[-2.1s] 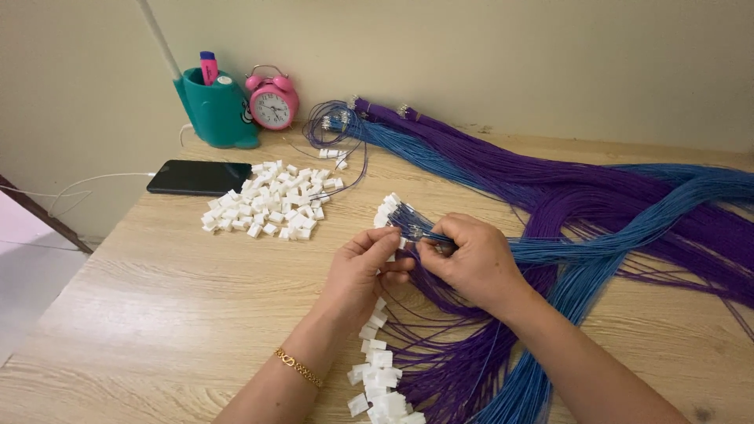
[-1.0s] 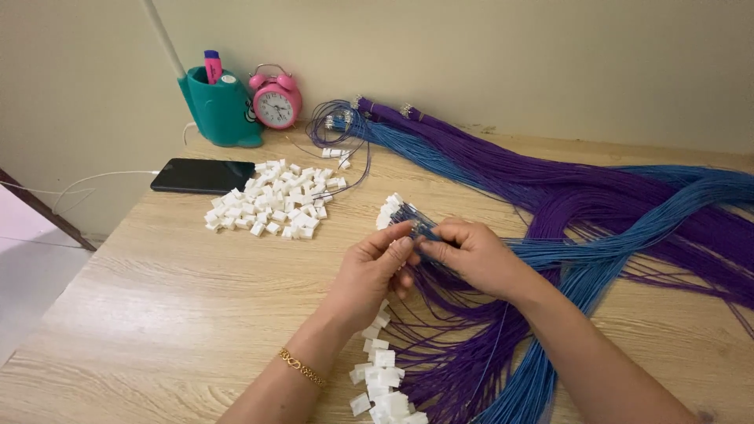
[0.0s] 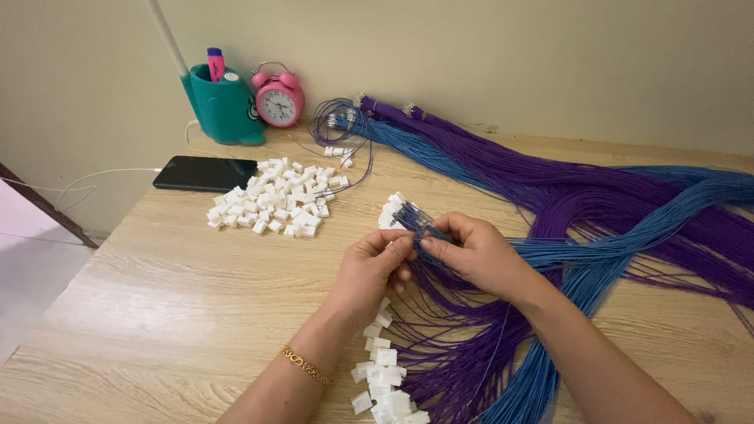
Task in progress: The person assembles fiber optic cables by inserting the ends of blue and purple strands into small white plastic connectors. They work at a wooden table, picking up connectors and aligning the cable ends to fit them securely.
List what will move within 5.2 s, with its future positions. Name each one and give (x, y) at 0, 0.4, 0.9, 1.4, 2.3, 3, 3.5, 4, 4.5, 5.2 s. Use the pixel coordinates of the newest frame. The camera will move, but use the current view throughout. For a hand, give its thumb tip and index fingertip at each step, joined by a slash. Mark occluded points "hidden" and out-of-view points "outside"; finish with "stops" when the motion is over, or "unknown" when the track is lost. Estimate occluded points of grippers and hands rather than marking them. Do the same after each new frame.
white connector on purple wire: hidden (396, 243) (406, 239) (406, 238) (410, 241) (415, 243) hidden hidden hidden hidden
left hand: (409, 239)/(414, 237) (396, 242)/(404, 221) (402, 236)/(412, 232) (396, 233)/(406, 230) (404, 234)/(412, 234) (409, 236)/(414, 237) (410, 237)/(418, 235) (409, 236)/(413, 239) (419, 221)/(421, 226) (408, 210)/(417, 208)
right hand: (423, 240)/(423, 239) (432, 241)/(428, 244) (432, 242)/(431, 242) (433, 242)/(436, 241) (435, 242)/(437, 239) (426, 246)/(432, 244) (427, 232)/(426, 237) (421, 249)/(419, 250) (435, 222)/(435, 229) (440, 216)/(439, 219)

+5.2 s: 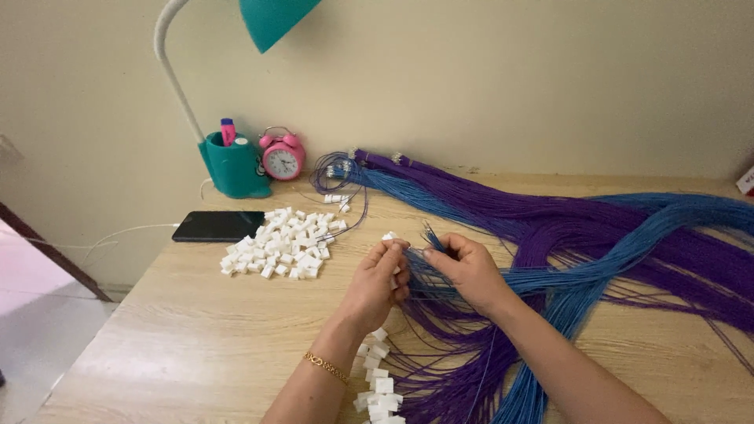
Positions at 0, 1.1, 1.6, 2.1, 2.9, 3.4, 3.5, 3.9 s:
right hand: (426, 252)/(426, 255) (425, 262)/(431, 266) (427, 262)/(435, 267) (426, 264)/(434, 265) (429, 264)/(437, 266) (431, 265)/(438, 267) (430, 265)/(438, 267) (424, 262)/(431, 265)

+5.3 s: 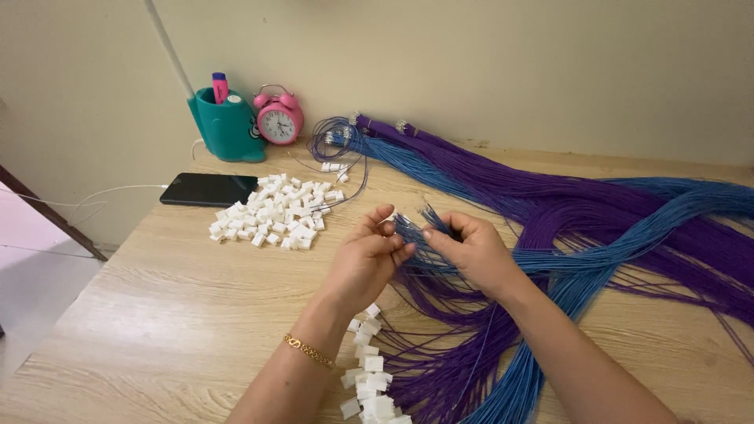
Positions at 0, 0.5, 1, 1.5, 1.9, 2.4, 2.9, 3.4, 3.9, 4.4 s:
left hand: (399, 243)/(393, 210) (400, 226)/(397, 215) (395, 225)/(396, 216) (400, 227)/(396, 220) (405, 227)/(397, 222) (408, 229)/(400, 225) (414, 229)/(409, 212) (409, 232)/(409, 226) (390, 284)/(394, 263) (379, 317)/(383, 306)
right hand: (426, 233)/(425, 230) (421, 243)/(424, 245) (426, 238)/(431, 237) (431, 232)/(436, 236) (425, 240)/(436, 242) (425, 233)/(429, 236) (419, 239)/(415, 244) (424, 227)/(422, 230) (423, 236)/(423, 236) (422, 241)/(419, 239)

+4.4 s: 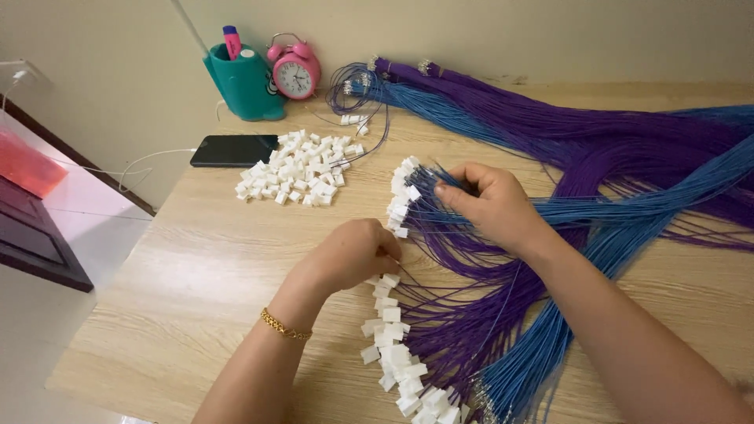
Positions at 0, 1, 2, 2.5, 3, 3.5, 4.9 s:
white connector on purple wire: (386, 257) hidden (418, 167) (422, 168) (423, 168) (426, 171) (429, 172)
left hand: (398, 270)/(403, 260) (440, 171)/(445, 161) (412, 164)/(414, 146) (420, 168)/(419, 147) (421, 170)/(419, 148) (426, 173)/(423, 151) (431, 175)/(427, 153)
right hand: (441, 191)/(438, 190) (453, 148)/(455, 151) (447, 169)/(450, 169) (448, 173)/(454, 169) (449, 173)/(455, 170) stops

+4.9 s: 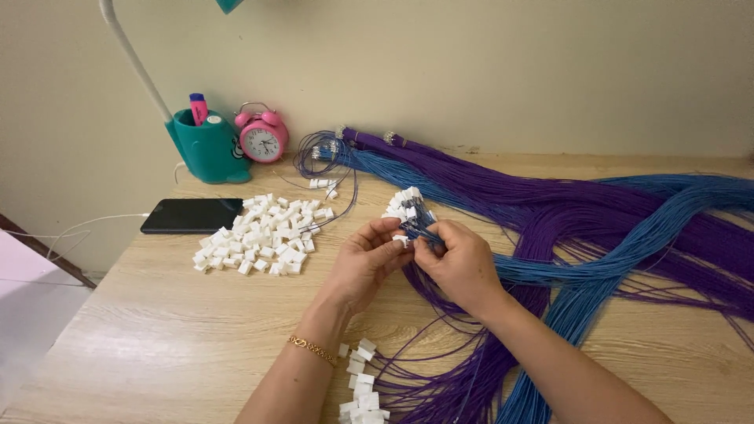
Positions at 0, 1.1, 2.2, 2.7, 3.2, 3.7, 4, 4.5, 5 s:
bundle of blue wires: (515, 271) (513, 272) (508, 269) (529, 272) (504, 293) (514, 270) (546, 282) (531, 275) (515, 273)
white connector on purple wire: (402, 240) (384, 238) hidden hidden hidden hidden hidden hidden hidden
white connector on purple wire: (368, 346) (368, 346) hidden hidden hidden hidden (361, 270) (377, 221) (381, 230)
left hand: (403, 242)/(398, 221) (389, 248)/(383, 225) (439, 329)/(440, 323) (399, 330)/(424, 312) (386, 343)/(394, 328) (390, 331)/(416, 305) (371, 277)/(381, 256) (374, 219)/(375, 214) (379, 233)/(377, 215)
right hand: (417, 238)/(426, 243) (416, 243)/(411, 244) (409, 255)/(408, 257) (414, 264)/(413, 260) (456, 379)/(448, 371) (445, 269)/(444, 273) (416, 257)/(419, 261) (418, 218)/(422, 232) (408, 235)/(410, 232)

